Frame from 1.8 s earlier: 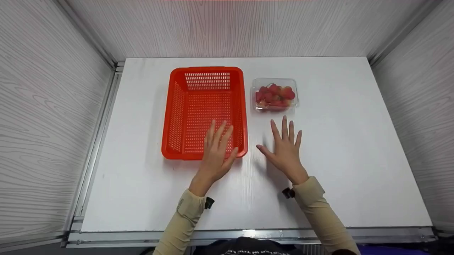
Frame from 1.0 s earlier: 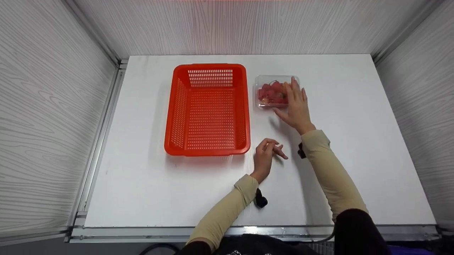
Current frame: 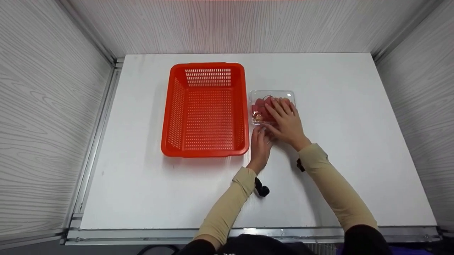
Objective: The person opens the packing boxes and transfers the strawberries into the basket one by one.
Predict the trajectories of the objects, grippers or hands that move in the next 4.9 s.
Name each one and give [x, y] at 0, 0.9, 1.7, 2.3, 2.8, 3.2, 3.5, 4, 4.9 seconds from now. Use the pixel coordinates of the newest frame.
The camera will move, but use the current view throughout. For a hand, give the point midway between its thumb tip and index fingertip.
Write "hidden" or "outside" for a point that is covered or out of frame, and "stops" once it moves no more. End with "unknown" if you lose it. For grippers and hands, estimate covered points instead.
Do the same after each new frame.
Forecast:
left hand: [262, 124] [266, 127] [268, 131] [270, 133] [269, 134] [270, 135] [268, 145] [229, 153] [221, 146]
right hand: [263, 111] [265, 119] [271, 103] [290, 78] [289, 97] [294, 98] [298, 99] [300, 100] [290, 85]

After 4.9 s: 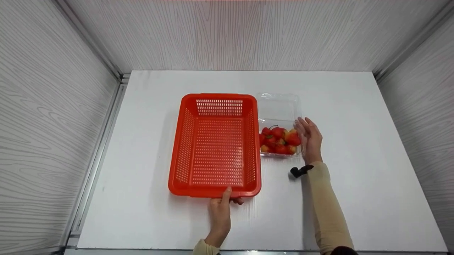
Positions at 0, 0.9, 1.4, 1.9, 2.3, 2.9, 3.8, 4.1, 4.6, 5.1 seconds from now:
left hand: [230, 183] [281, 205] [278, 168] [266, 202] [178, 135] stops

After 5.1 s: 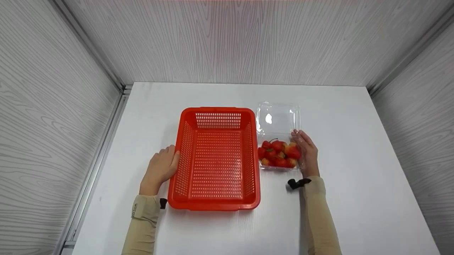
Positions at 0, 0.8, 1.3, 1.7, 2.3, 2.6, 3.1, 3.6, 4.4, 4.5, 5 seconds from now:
red-yellow fruit with stem: [293, 152] [293, 152] [293, 152] [289, 153] [288, 152] [288, 152] [288, 151] [290, 146] [282, 125] [280, 124] hidden
right hand: [296, 131] [303, 130] [282, 144] [279, 147] [279, 147] [279, 147] [280, 148] [283, 143] [276, 121] [273, 119] unknown

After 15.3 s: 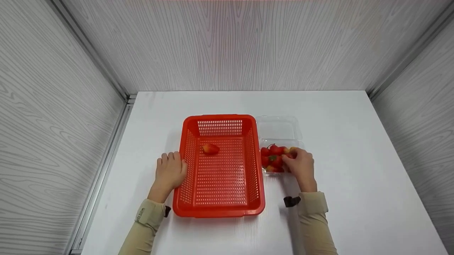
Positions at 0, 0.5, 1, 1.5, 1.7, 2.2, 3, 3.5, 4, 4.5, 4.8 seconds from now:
small red strawberry: [288, 157] [284, 151] [273, 134] [251, 126] [243, 129] [227, 141] [223, 147] stops
right hand: [281, 151] [279, 146] [265, 129] [242, 124] [235, 127] [222, 137] [219, 146] [220, 145] [220, 141] [234, 129] [249, 126]

